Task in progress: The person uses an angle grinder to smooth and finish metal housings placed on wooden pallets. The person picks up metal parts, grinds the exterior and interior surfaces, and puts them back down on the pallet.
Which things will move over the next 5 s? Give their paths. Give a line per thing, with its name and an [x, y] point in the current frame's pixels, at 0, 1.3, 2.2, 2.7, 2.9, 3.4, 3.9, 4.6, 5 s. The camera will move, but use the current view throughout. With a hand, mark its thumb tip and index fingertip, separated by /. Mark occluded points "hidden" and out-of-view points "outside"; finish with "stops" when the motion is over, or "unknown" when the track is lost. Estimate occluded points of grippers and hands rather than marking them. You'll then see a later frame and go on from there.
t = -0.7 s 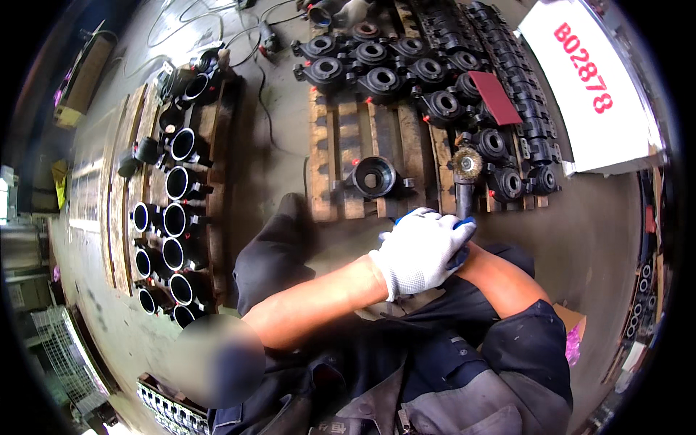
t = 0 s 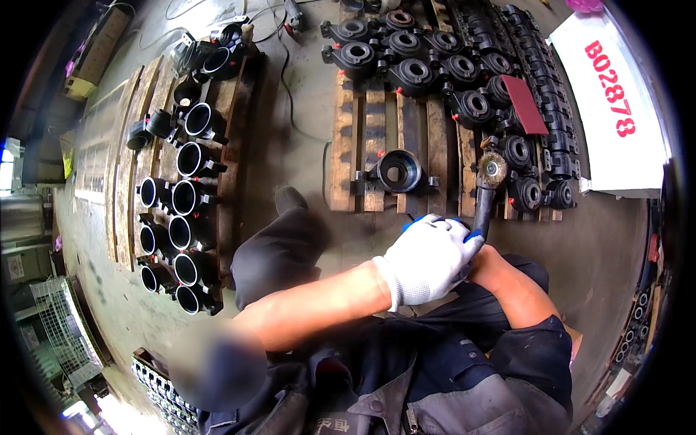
left hand: [459, 272]/[470, 242] [471, 274]/[488, 243] [472, 282]/[486, 245] [470, 269]/[485, 244] stops
right hand: [440, 274]/[424, 254] [425, 274]/[413, 253] [425, 269]/[415, 250] [435, 269]/[425, 250] [437, 267]/[428, 249] [436, 261]/[428, 245] stops

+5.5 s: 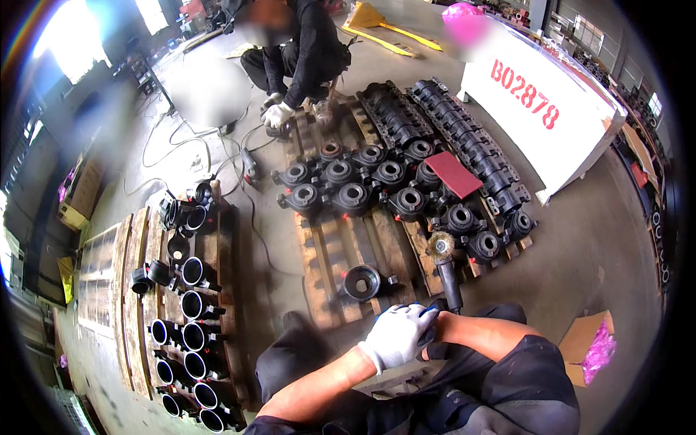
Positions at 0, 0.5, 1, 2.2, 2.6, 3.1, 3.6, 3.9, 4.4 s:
angle grinder with wire brush: [447, 270] [447, 270] [447, 270] [451, 271] [448, 250] [418, 256] [440, 277] [445, 283] [439, 286]
left hand: [429, 334]/[434, 310] [430, 333]/[437, 309] [436, 334]/[443, 310] [445, 331]/[447, 306] [453, 292]/[444, 277] [444, 262]/[435, 246] [459, 279]/[465, 270] [460, 288]/[466, 289] [451, 291]/[453, 300]
right hand: [400, 339]/[391, 332] [399, 335]/[392, 329] [406, 319]/[397, 312] [441, 281]/[453, 275] [443, 264]/[439, 263] [429, 280]/[430, 241] [448, 316]/[442, 288] [461, 310]/[445, 292] [460, 311]/[439, 288]

